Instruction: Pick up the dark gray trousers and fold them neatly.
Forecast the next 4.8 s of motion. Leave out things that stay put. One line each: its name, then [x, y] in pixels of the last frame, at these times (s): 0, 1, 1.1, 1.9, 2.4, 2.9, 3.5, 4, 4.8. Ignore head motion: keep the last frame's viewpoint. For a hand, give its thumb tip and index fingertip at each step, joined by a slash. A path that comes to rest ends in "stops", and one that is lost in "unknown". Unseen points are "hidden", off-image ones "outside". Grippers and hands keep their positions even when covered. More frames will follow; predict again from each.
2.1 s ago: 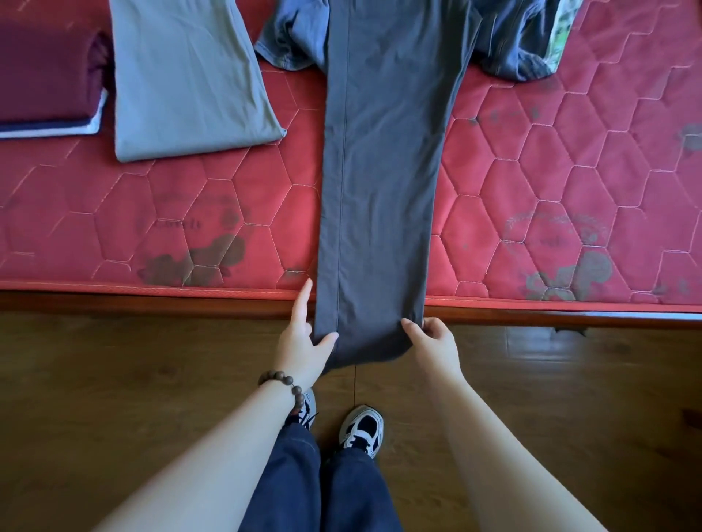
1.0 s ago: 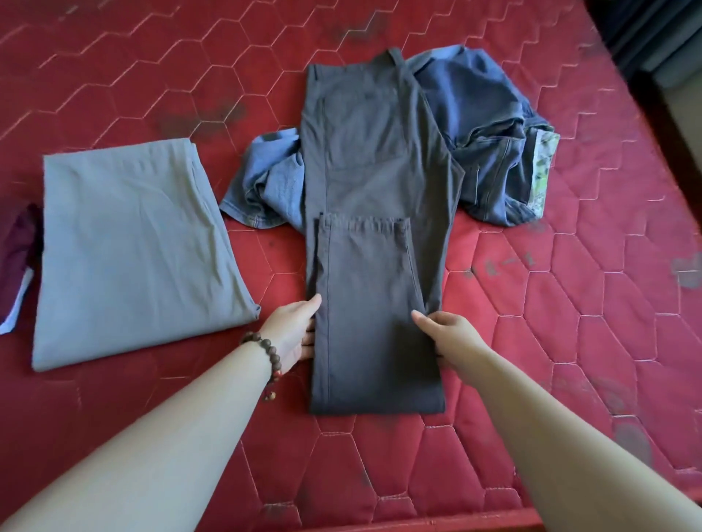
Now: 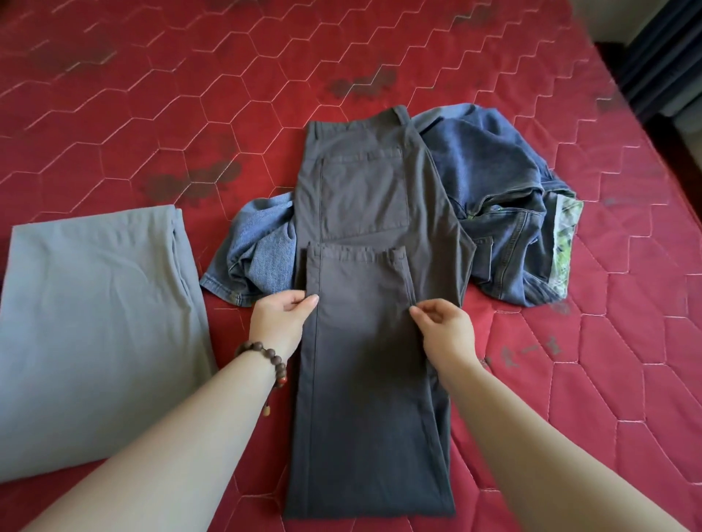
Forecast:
dark gray trousers: [373, 307] [374, 305] [374, 305] [374, 305] [371, 313] [380, 396] [388, 439] [382, 421] [382, 409]
left hand: [314, 297]/[311, 299] [316, 290]/[314, 263] [324, 346]/[336, 325] [355, 442]/[350, 391] [328, 491]/[347, 451] outside outside [309, 486]/[328, 441] [314, 463]/[331, 443]
right hand: [410, 308]/[411, 312] [428, 330]/[445, 297] [409, 379]/[408, 339] [378, 436]/[389, 387] [421, 503]/[397, 453] outside outside [430, 495]/[424, 439] [488, 498]/[424, 501]

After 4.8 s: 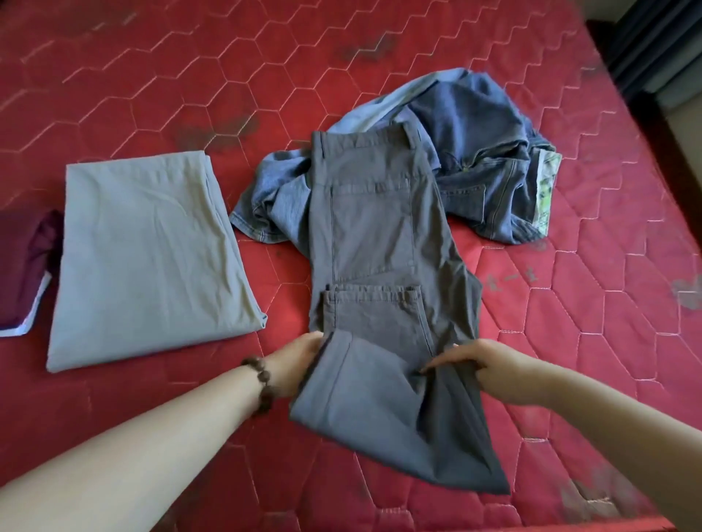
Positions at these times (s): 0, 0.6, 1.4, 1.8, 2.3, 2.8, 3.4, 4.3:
dark gray trousers: [389, 313] [382, 238] [377, 213] [379, 205] [379, 205] [379, 205] [379, 205] [387, 263]
left hand: [335, 354]/[347, 344] [340, 229]/[335, 234] [332, 195]/[322, 180] [365, 252]/[360, 227] [368, 256]/[348, 227] [369, 256]/[351, 217] [369, 256]/[352, 216] [351, 320]/[334, 276]
right hand: [472, 370]/[423, 373] [413, 241]/[414, 237] [421, 185]/[431, 174] [370, 250]/[363, 224] [365, 209]/[347, 192] [382, 137]/[385, 114] [389, 252]/[379, 226] [437, 301]/[428, 256]

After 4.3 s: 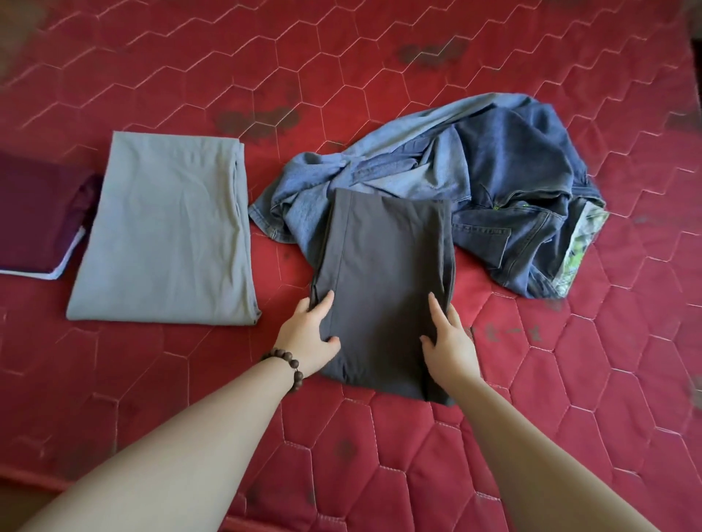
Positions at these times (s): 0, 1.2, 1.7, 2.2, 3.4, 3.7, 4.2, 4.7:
dark gray trousers: [384, 291] [181, 232] [193, 239] [195, 235] [200, 240] stops
left hand: [337, 336]/[333, 288] [117, 285]/[109, 246] [104, 264]/[110, 233] [100, 266]/[100, 240] [171, 267]/[162, 220] [169, 265]/[160, 220] [170, 265]/[160, 219] [310, 268]/[302, 205]
right hand: [427, 337]/[430, 290] [215, 270]/[223, 233] [223, 281]/[228, 247] [223, 268]/[219, 237] [204, 153]/[221, 124] [211, 235]/[222, 207] [208, 274]/[219, 237] [312, 270]/[345, 215]

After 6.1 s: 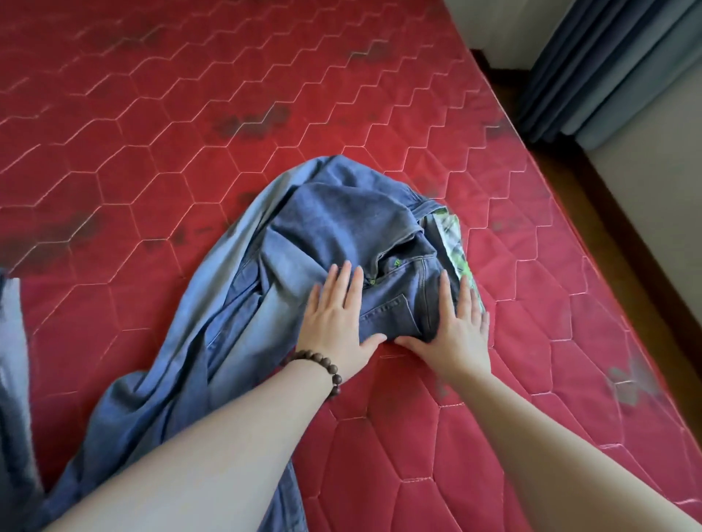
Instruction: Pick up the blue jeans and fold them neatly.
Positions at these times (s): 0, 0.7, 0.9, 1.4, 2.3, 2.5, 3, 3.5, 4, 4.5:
blue jeans: [296, 280] [306, 366] [302, 423] [321, 418] [300, 474] hidden hidden hidden hidden hidden
left hand: [386, 330]/[354, 263] [365, 519]/[349, 432] outside/[336, 528] [508, 478]/[512, 400] unknown
right hand: [394, 336]/[447, 276] [379, 515]/[414, 468] outside outside outside unknown

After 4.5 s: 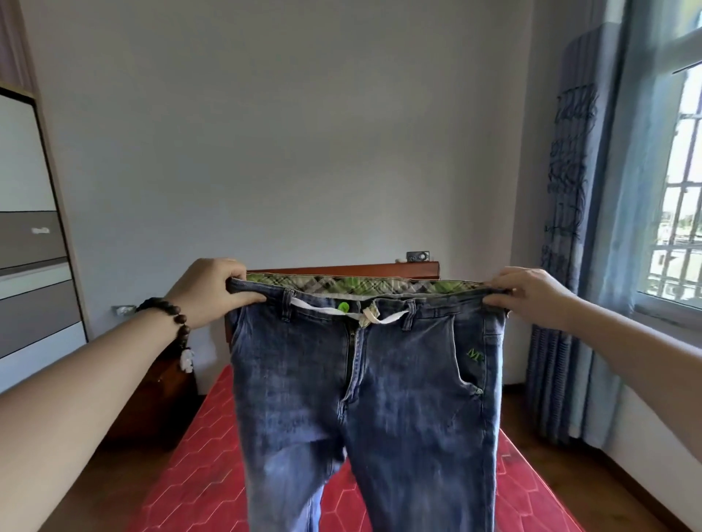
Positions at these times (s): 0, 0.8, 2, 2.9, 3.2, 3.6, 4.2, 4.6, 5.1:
blue jeans: [367, 411] [401, 419] [436, 426] [470, 390] [487, 402] [497, 434] outside outside outside
left hand: [263, 298]/[234, 295] [278, 324]/[254, 326] [465, 296]/[433, 303] [450, 292]/[429, 276] [477, 282]/[475, 280] [512, 223]/[485, 230] [494, 312]/[474, 302] outside outside
right hand: [484, 300]/[489, 298] [521, 290]/[516, 291] [495, 272]/[446, 293] [520, 288]/[516, 270] [547, 324]/[543, 310] [607, 455]/[590, 426] outside unknown

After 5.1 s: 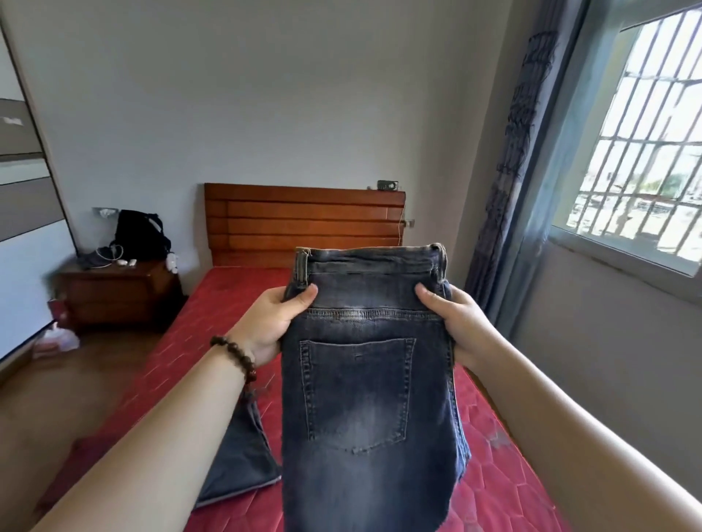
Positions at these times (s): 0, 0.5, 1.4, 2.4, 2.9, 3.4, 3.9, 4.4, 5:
blue jeans: [371, 400] [363, 423] [342, 415] [341, 462] [341, 478] stops
left hand: [317, 288]/[327, 296] [351, 307]/[348, 303] [327, 305]/[317, 311] [310, 361]/[302, 367] [325, 374]/[326, 365] [323, 385]/[323, 374] [318, 444]/[313, 430] [318, 523]/[312, 504] outside
right hand: [413, 289]/[406, 285] [403, 308]/[400, 308] [362, 305]/[369, 311] [339, 358]/[346, 362] [326, 373]/[325, 362] [328, 385]/[330, 373] [341, 437]/[344, 424] [354, 509]/[357, 490] outside

